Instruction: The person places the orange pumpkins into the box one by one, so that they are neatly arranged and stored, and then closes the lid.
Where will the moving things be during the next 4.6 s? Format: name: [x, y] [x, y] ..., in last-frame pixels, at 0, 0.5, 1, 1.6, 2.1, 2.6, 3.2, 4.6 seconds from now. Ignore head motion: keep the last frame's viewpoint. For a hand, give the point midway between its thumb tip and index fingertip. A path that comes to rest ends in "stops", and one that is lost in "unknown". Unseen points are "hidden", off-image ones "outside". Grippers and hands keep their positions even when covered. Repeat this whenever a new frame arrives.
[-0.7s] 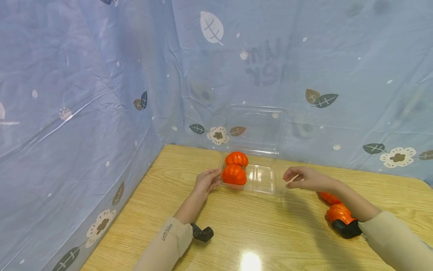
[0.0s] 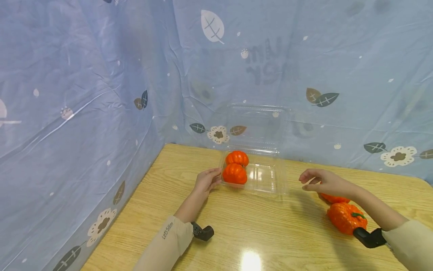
small orange pumpkin: [334, 198] [334, 198] [334, 198] [334, 198] [334, 198] [335, 193] [336, 187] [330, 178]
right hand: [304, 186] [315, 187] [333, 182] [341, 181] unknown

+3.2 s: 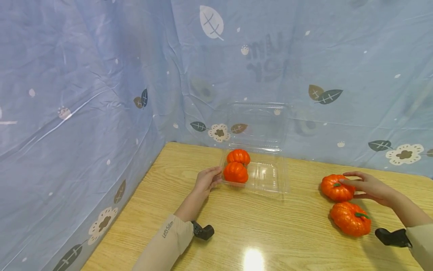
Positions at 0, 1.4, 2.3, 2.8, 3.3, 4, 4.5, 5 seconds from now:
small orange pumpkin: [338, 188] [331, 179] [334, 183] [327, 181] [321, 178] [313, 175] [300, 170] [289, 169]
right hand: [346, 181] [336, 171] [335, 175] [326, 174] [320, 171] [313, 169] [303, 164] [292, 164]

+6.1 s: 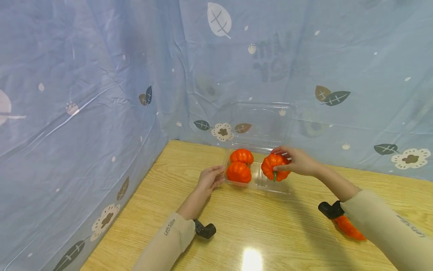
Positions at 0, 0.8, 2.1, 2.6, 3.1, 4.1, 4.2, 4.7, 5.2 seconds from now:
small orange pumpkin: [276, 167] [268, 165] [266, 163] [265, 162] [265, 162] [267, 163] stops
right hand: [275, 163] [267, 162] [266, 158] [266, 159] [266, 159] [268, 158] [268, 158] [270, 158] [277, 163]

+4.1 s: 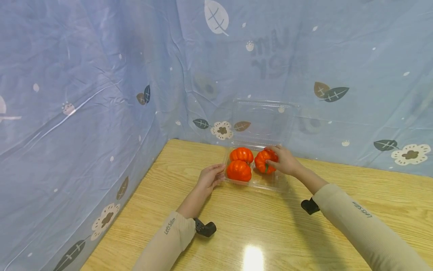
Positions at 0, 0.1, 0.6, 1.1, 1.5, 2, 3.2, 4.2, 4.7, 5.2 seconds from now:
right hand: [267, 156] [267, 155] [269, 156] [276, 161] [281, 168] [284, 176] [312, 190] [344, 200] [350, 211] [350, 219]

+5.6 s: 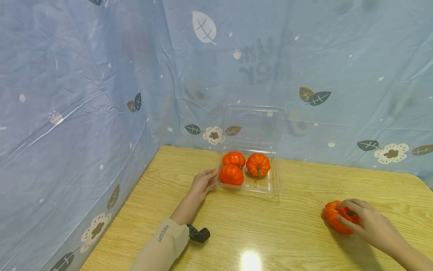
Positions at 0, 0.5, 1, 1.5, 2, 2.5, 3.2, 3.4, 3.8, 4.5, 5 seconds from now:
large orange pumpkin: [341, 217] [341, 217] [341, 217] [341, 217] [340, 215] [341, 217] [344, 215] [342, 213] [333, 207] [307, 190] [292, 186]
right hand: [338, 217] [339, 215] [339, 215] [337, 216] [336, 218] [338, 216] [340, 209] [338, 207] [329, 201] [305, 186] [290, 183]

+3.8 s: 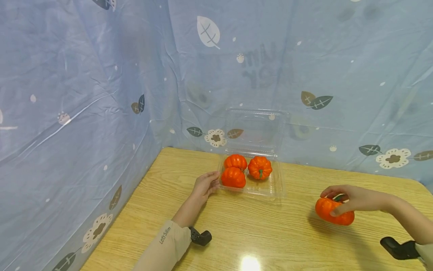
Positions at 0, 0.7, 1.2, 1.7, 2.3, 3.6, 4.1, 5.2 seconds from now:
large orange pumpkin: [335, 211] [309, 193] [294, 189] [277, 183] [267, 181] [258, 183] stops
left hand: [220, 174] [221, 174] [221, 174] [221, 174] [221, 174] [220, 174] [220, 173] [220, 136]
right hand: [331, 204] [307, 189] [292, 186] [273, 180] [265, 178] [263, 175] [269, 173] [288, 144]

